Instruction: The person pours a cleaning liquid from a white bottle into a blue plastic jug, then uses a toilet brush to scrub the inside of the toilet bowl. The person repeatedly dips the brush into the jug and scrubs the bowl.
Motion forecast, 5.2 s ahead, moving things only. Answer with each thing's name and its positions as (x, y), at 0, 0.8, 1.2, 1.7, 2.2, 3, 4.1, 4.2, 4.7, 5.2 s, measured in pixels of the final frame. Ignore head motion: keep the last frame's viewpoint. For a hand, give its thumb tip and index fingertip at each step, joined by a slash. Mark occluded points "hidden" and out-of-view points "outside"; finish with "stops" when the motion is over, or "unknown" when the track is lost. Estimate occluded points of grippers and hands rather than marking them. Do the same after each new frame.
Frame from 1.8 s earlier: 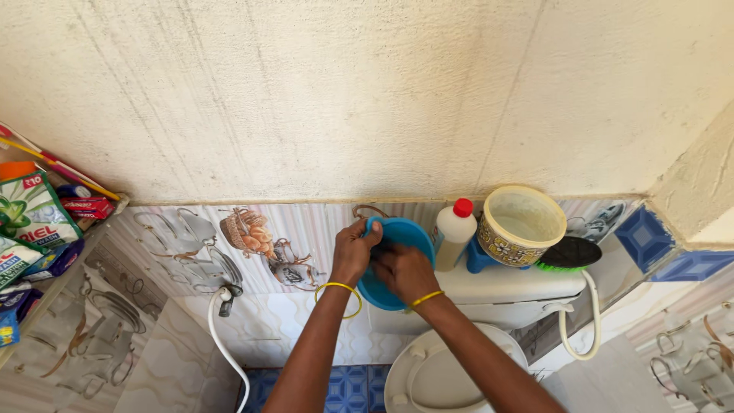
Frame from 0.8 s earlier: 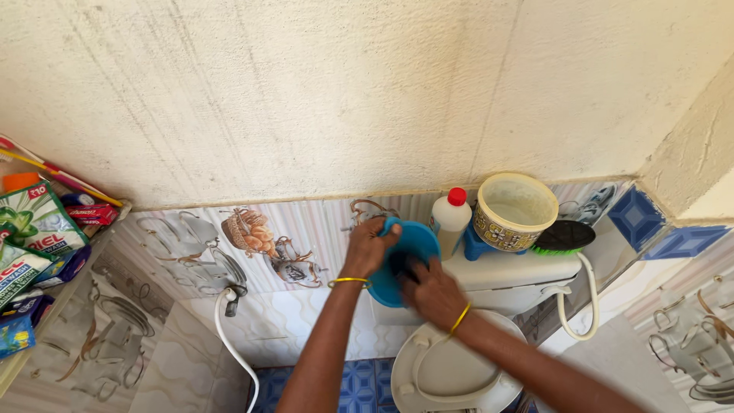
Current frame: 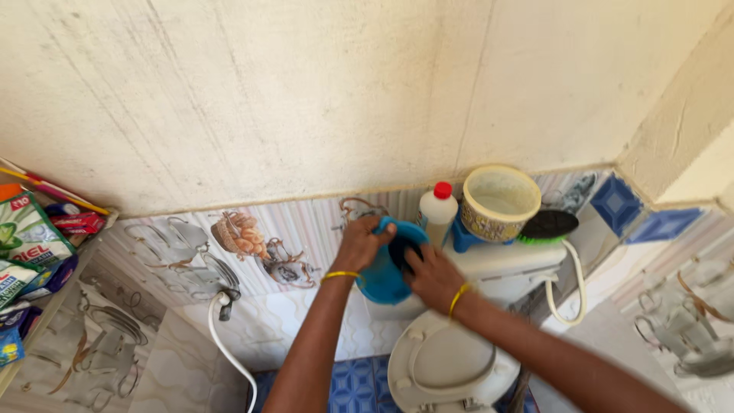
blue plastic jug: (391, 262) (396, 260) (393, 259) (394, 273) (392, 270) (395, 268) (392, 267) (394, 271) (403, 275) (399, 268)
black scrub brush with black and white bristles: (405, 255) (401, 261) (385, 275) (418, 263) (419, 258) (397, 262) (406, 268) (406, 271) (385, 291) (385, 280)
left hand: (393, 225)/(386, 231) (402, 229)/(392, 235) (395, 228)/(386, 234) (404, 238)/(395, 244) (407, 239)/(401, 241) (407, 235)/(398, 240) (412, 239)/(400, 247) (413, 240)/(403, 248) (418, 244)/(409, 246) (416, 237)/(405, 242)
right hand: (405, 292)/(399, 279) (401, 293)/(397, 274) (378, 283)/(386, 273) (419, 292)/(417, 279) (419, 290)/(421, 276) (390, 277)/(389, 265) (412, 295)/(412, 285) (416, 298)/(412, 285) (396, 304)/(393, 280) (400, 298)/(395, 281)

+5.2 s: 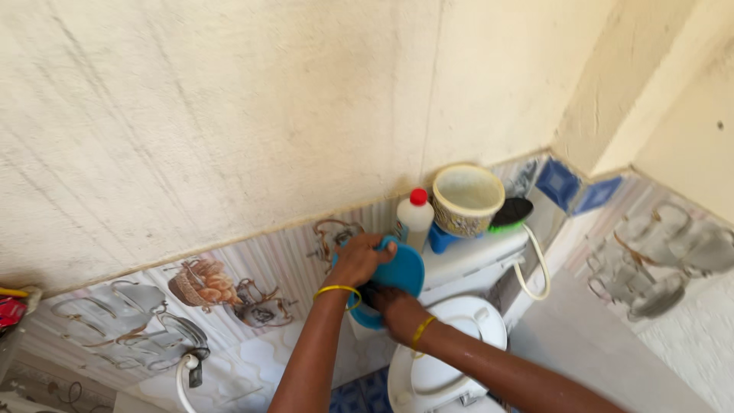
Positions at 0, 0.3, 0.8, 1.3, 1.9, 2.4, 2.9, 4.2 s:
blue plastic jug: (387, 280) (390, 278) (386, 281) (385, 275) (375, 287) (368, 293) (366, 290) (356, 272)
black scrub brush with black and white bristles: (372, 295) (369, 297) (375, 291) (366, 293) (385, 283) (369, 272) (375, 287) (388, 274)
left hand: (398, 245)/(386, 252) (399, 248)/(391, 253) (404, 247)/(394, 249) (396, 247)/(386, 251) (374, 257)/(374, 246) (351, 265)/(356, 254) (349, 263)/(354, 252) (314, 274)/(315, 250)
right hand: (390, 310)/(382, 294) (375, 294)/(373, 286) (382, 306)/(373, 292) (374, 309)/(367, 293) (392, 316)/(380, 300) (364, 308)/(363, 300) (373, 313)/(362, 297) (410, 297)/(397, 261)

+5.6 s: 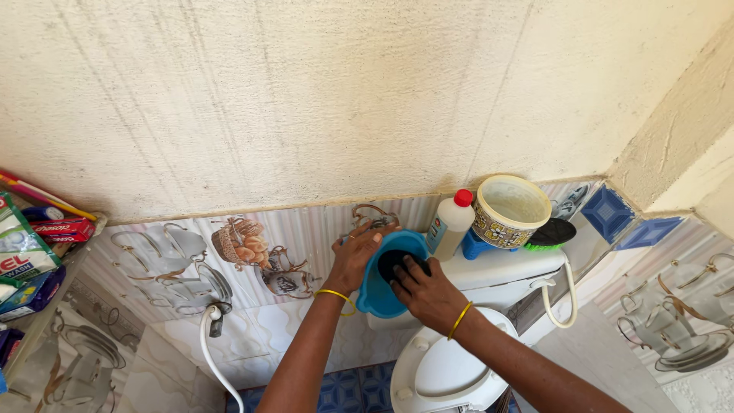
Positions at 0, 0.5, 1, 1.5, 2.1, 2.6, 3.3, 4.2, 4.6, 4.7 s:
blue plastic jug: (391, 273) (396, 278) (398, 276) (399, 280) (398, 280) (402, 278) (404, 284) (389, 280) (394, 273) (393, 269)
black scrub brush with black and white bristles: (401, 266) (408, 271) (386, 300) (383, 300) (386, 297) (386, 296) (437, 281) (407, 282) (406, 283) (398, 291)
left hand: (383, 238)/(397, 230) (397, 243)/(406, 244) (396, 241)/(404, 239) (395, 242)/(403, 242) (395, 238)/(402, 239) (404, 241)/(409, 241) (414, 254)/(414, 251) (362, 257)/(367, 239) (379, 249)/(380, 234) (379, 244)/(385, 231)
right hand: (408, 297)/(394, 281) (420, 301)/(399, 290) (392, 319)/(384, 302) (384, 323)/(367, 300) (379, 312)/(374, 299) (387, 307)/(377, 294) (439, 314)/(425, 291) (422, 298)/(421, 279) (413, 299)/(410, 276) (402, 309)/(397, 279)

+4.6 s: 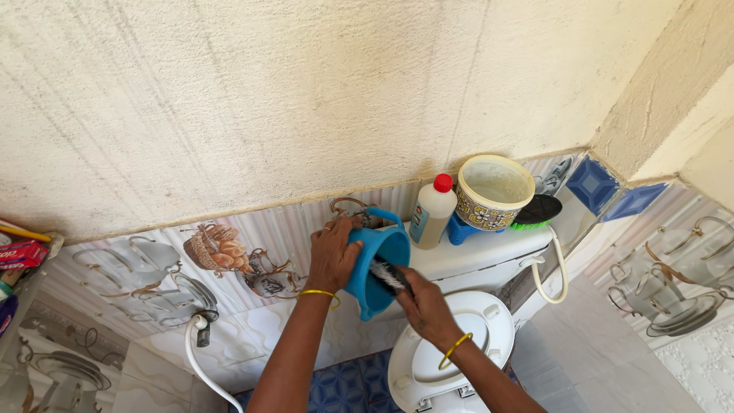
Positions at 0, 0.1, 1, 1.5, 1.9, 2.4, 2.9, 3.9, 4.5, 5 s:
blue plastic jug: (375, 266) (374, 263) (368, 264) (371, 266) (368, 264) (369, 264) (366, 244) (363, 249) (367, 250) (368, 252)
black scrub brush with black and white bristles: (389, 275) (381, 285) (379, 262) (378, 268) (375, 275) (368, 279) (365, 277) (358, 274) (367, 274) (375, 270)
left hand: (358, 243)/(358, 227) (357, 238)/(362, 225) (363, 235)/(369, 227) (365, 238)/(370, 231) (360, 239)/(366, 229) (356, 239)/(362, 231) (346, 253)/(343, 232) (343, 237)/(347, 214) (352, 234)/(356, 215) (349, 234)/(354, 213)
right hand: (397, 291)/(392, 268) (386, 302)/(379, 272) (382, 287)/(367, 279) (376, 305)/(364, 287) (379, 301)/(376, 282) (375, 298)/(367, 277) (389, 269)/(386, 263) (364, 293)/(348, 276) (378, 299)/(355, 278) (386, 287)/(369, 259)

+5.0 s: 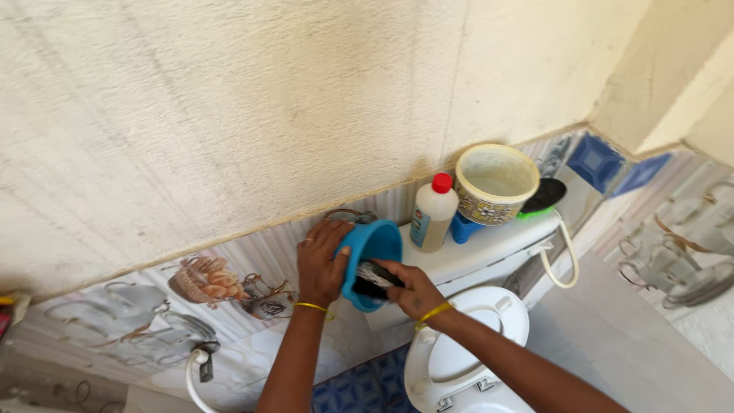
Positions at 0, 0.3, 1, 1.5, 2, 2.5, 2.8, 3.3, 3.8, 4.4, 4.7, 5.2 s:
blue plastic jug: (369, 264) (364, 266) (336, 308) (326, 331) (303, 352) (291, 355) (281, 347) (288, 352) (297, 341) (273, 359) (227, 379) (240, 381)
black scrub brush with black and white bristles: (377, 279) (418, 269) (331, 317) (325, 314) (312, 380) (292, 382) (300, 368) (303, 363) (314, 362) (276, 363) (294, 370) outside
left hand: (346, 247)/(348, 223) (328, 246)/(333, 226) (265, 317)/(310, 301) (256, 352)/(293, 320) (236, 372)/(267, 333) (220, 379)/(251, 339) (209, 374)/(241, 339) (215, 364)/(249, 331) (232, 341)/(256, 318) (201, 367)/(235, 333) (166, 394)/(208, 347) outside/(195, 368)
right hand: (392, 295)/(370, 267) (436, 298)/(427, 259) (360, 321)/(323, 307) (346, 345)/(320, 327) (344, 397)/(309, 378) (317, 409)/(281, 391) (321, 401)/(286, 386) (322, 391)/(296, 381) (318, 383)/(297, 375) (303, 386)/(276, 375) (335, 386)/(308, 348) outside

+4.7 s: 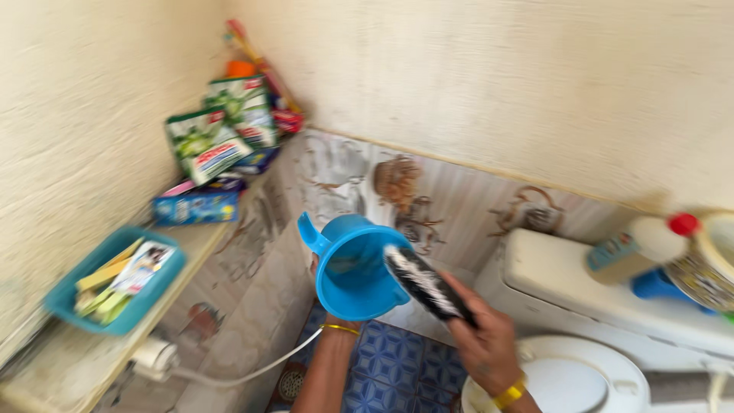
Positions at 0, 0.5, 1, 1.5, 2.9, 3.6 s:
blue plastic jug: (359, 267) (370, 273) (381, 280) (395, 281) (427, 292) (447, 303)
black scrub brush with black and white bristles: (428, 286) (362, 309) (370, 303) (384, 306) (432, 300) (454, 308)
left hand: (320, 251)/(355, 237) (306, 265)/(343, 245) (325, 264)/(361, 251) (339, 263)/(371, 249) (380, 265)/(406, 259) (402, 285)/(431, 277)
right hand: (454, 317)/(448, 275) (391, 322)/(366, 298) (389, 317)/(367, 295) (401, 328)/(382, 300) (421, 330)/(419, 297) (570, 339)/(547, 315)

